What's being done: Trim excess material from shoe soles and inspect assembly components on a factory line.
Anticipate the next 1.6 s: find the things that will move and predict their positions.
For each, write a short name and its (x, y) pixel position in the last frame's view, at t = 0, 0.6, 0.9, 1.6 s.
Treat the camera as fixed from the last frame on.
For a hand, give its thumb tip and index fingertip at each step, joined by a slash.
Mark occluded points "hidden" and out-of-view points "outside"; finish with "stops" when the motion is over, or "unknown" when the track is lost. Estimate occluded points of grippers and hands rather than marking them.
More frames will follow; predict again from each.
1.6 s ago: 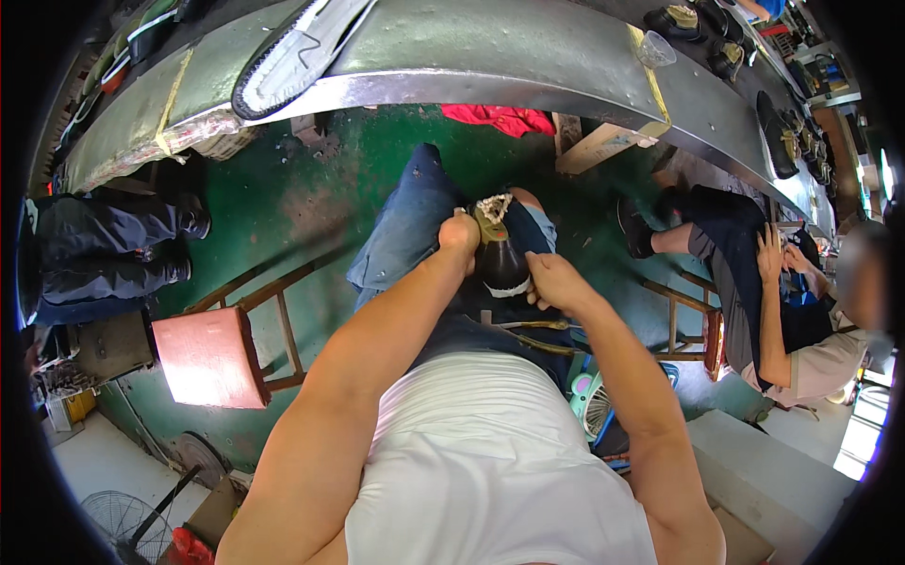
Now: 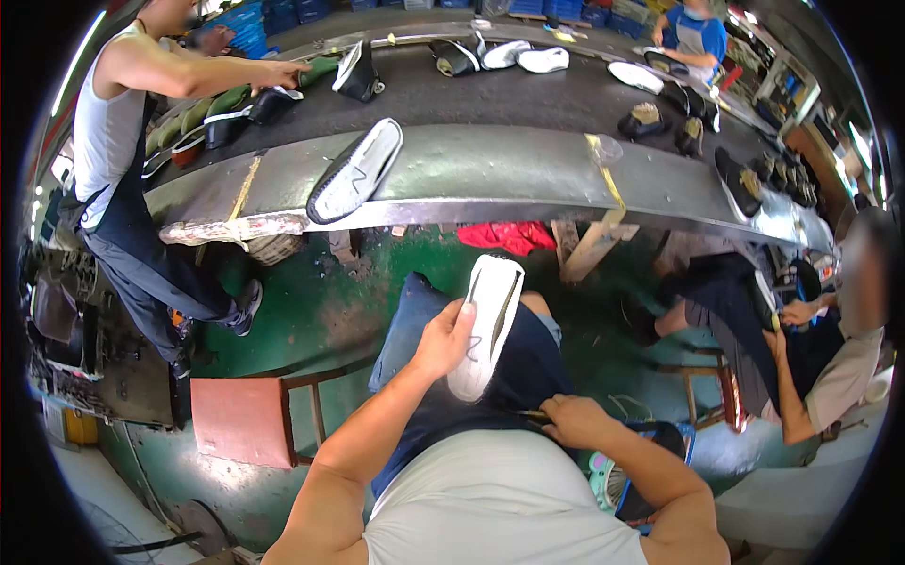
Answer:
black shoe with white insole bottom: (485, 325) (495, 353) (493, 354) (510, 359)
metal lasting pliers: (536, 417) (554, 385) (522, 367) (522, 369)
left hand: (473, 311)/(468, 305) (496, 312)/(475, 331) (478, 344)/(487, 346) (479, 395)/(485, 350)
right hand: (545, 431)/(547, 413) (569, 421)/(555, 409) (529, 394)/(533, 390) (543, 385)/(537, 364)

